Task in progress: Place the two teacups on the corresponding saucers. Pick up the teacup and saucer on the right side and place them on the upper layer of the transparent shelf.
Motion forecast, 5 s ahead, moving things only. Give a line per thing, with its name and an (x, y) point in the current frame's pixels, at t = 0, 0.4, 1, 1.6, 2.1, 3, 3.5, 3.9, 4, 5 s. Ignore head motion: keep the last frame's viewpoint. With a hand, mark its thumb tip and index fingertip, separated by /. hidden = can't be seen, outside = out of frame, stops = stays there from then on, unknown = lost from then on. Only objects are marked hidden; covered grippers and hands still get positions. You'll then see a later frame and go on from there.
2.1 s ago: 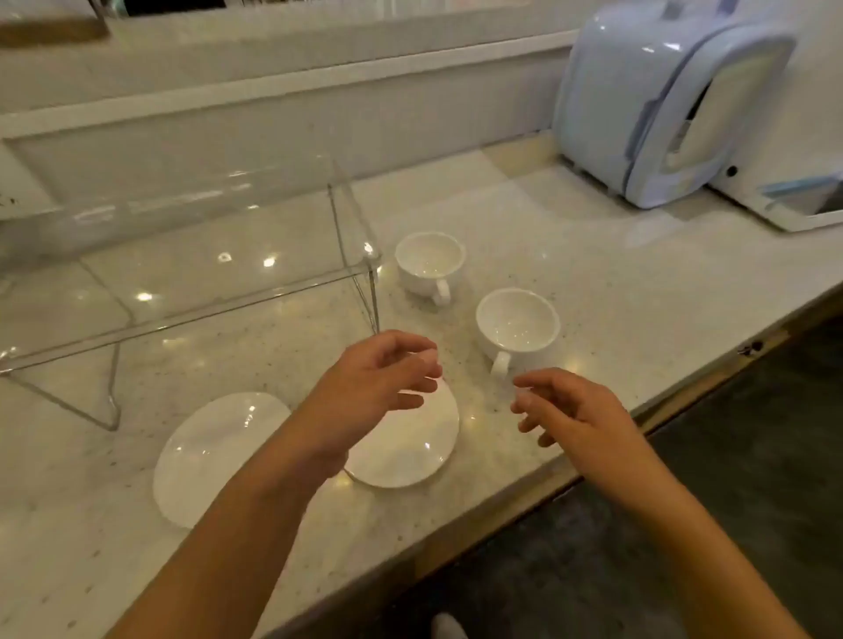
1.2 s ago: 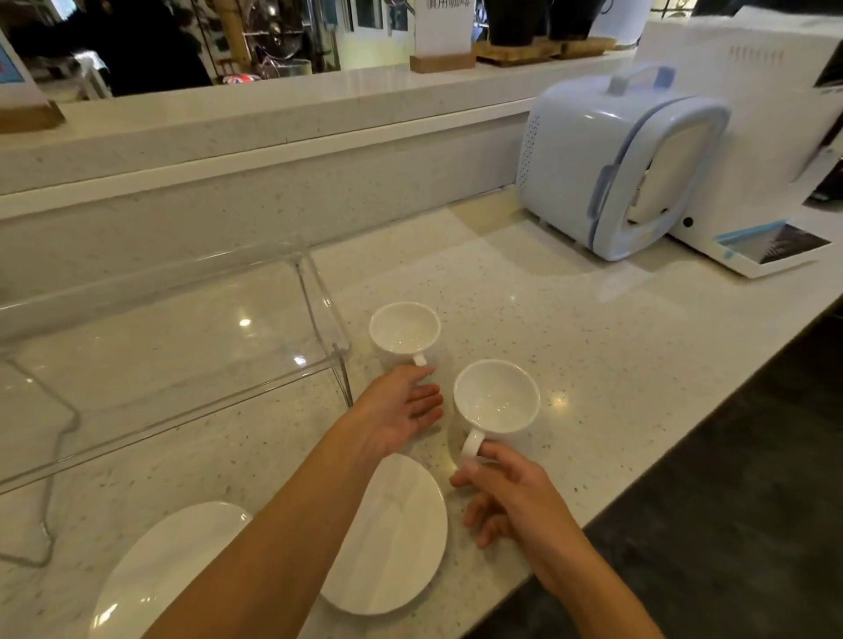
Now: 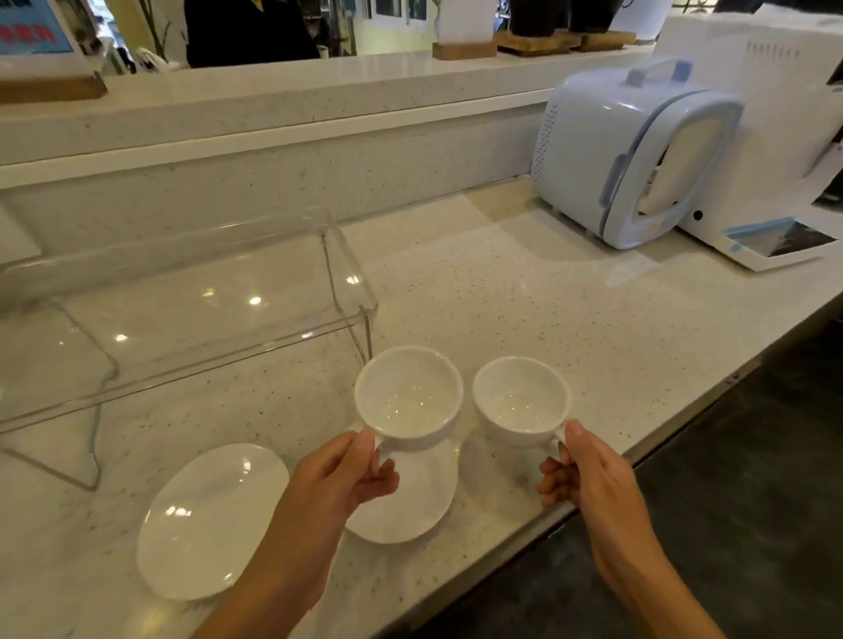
white teacup: (408, 397) (237, 489) (180, 510) (195, 504) (204, 501) stops
white teacup: (522, 401) (445, 432) (405, 446) (400, 452) (391, 461) (395, 453) (400, 463) (290, 313) (242, 271) (78, 276)
white saucer: (400, 487) (400, 487) (400, 487) (400, 487) (400, 487) (394, 477) (399, 490) (288, 358) (242, 316) (91, 307)
left hand: (364, 424)/(384, 472) (190, 556)/(214, 589) (141, 567)/(178, 583) (155, 561)/(196, 593) (153, 562)/(176, 571) (349, 452)/(357, 472) (336, 462)/(332, 471) (188, 308)/(207, 337) (134, 254)/(169, 295) outside/(29, 286)
right hand: (568, 420)/(547, 458) (491, 445)/(473, 487) (447, 461)/(434, 506) (435, 473)/(427, 527) (423, 498)/(413, 528) (429, 418)/(424, 423) (448, 451)/(433, 429) (362, 294)/(349, 287) (301, 244)/(300, 260) (108, 246)/(148, 284)

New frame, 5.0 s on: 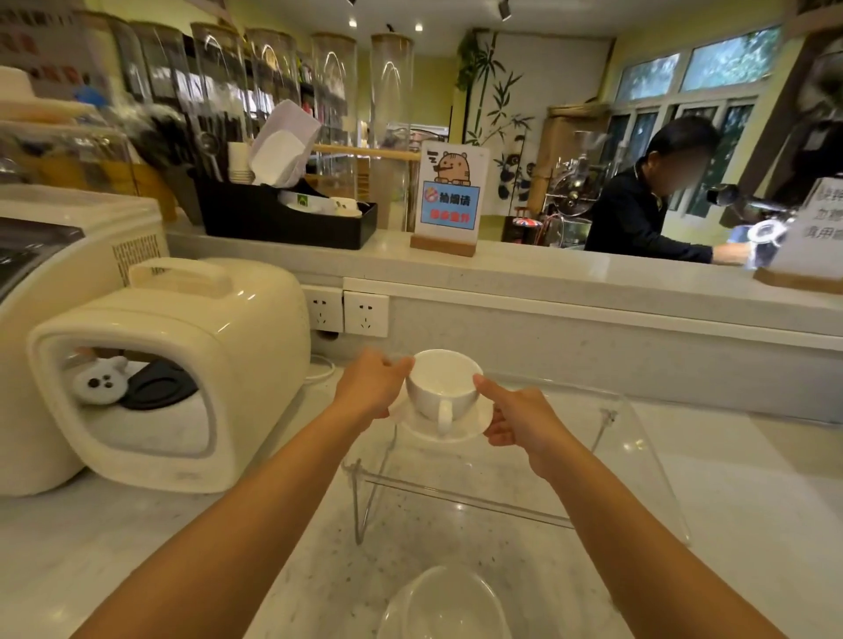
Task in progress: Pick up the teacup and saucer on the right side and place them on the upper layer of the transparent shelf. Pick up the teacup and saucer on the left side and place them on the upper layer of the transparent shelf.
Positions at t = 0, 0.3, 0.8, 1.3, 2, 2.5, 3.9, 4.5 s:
white teacup: (453, 607) (453, 607) (453, 607) (453, 607) outside (620, 607) (576, 400) (576, 403)
white saucer: (441, 623) (441, 623) (441, 623) (441, 623) outside outside (575, 427) (576, 428)
left hand: (412, 354)/(411, 376) (408, 353)/(401, 386) (396, 341)/(388, 353) (400, 586)/(365, 554) outside (553, 596)/(532, 572) (553, 390)/(531, 402) (551, 386)/(523, 397)
right hand: (474, 373)/(475, 405) (474, 369)/(479, 406) (509, 387)/(505, 408) (518, 592)/(513, 585) outside (732, 625)/(671, 577) (612, 382)/(603, 400) (610, 385)/(600, 403)

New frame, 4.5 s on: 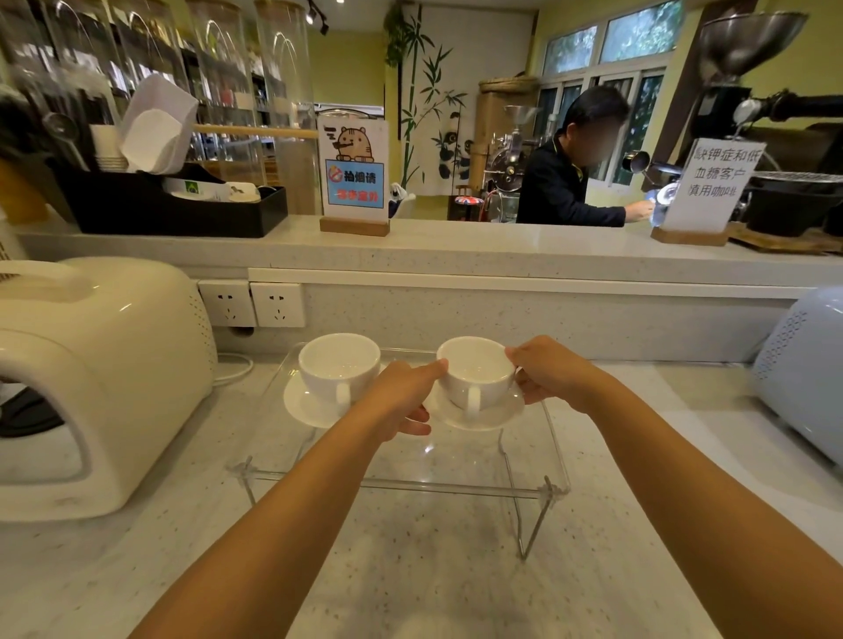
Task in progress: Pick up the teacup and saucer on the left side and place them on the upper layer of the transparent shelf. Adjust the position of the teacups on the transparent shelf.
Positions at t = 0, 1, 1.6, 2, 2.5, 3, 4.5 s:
white teacup: (476, 372) (474, 375) (474, 375) (472, 373) (488, 380) stops
left hand: (446, 358)/(428, 372) (425, 407)/(414, 422) (435, 421)/(434, 409) (438, 412)/(430, 393) (448, 419)/(433, 390) (439, 418)/(431, 395) (305, 409)/(272, 392)
right hand: (506, 351)/(501, 369) (575, 541)/(566, 529) (533, 621)/(553, 563) (532, 619)/(551, 563) (530, 617)/(549, 560) (529, 618)/(549, 561) (514, 608)/(539, 558)

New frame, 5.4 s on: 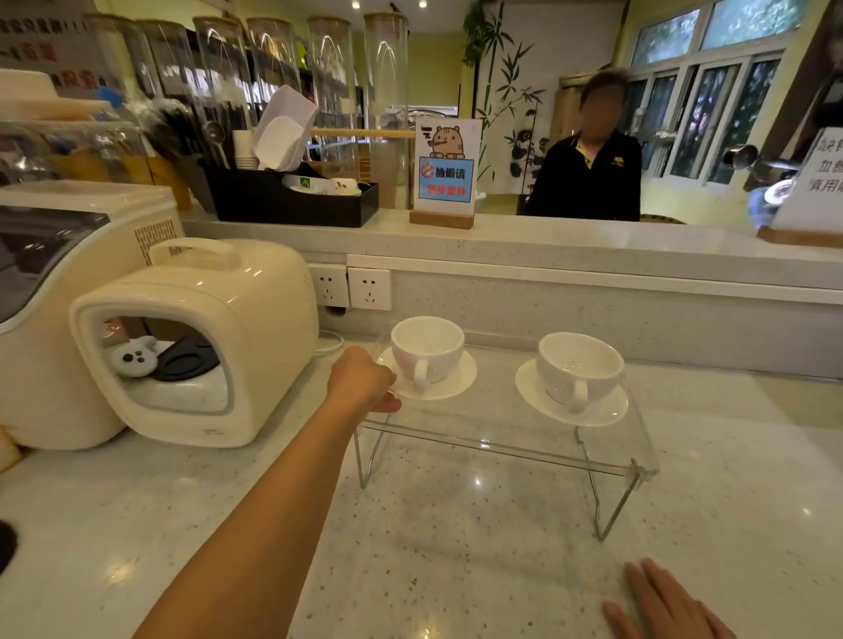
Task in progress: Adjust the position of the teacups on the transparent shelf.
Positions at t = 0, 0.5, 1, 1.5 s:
left hand: (392, 379)/(377, 368) (384, 385)/(382, 367) (374, 377)/(374, 376) (389, 384)/(374, 377)
right hand: (594, 574)/(613, 528) (582, 575)/(622, 568) (598, 581)/(613, 528) (593, 579)/(610, 533)

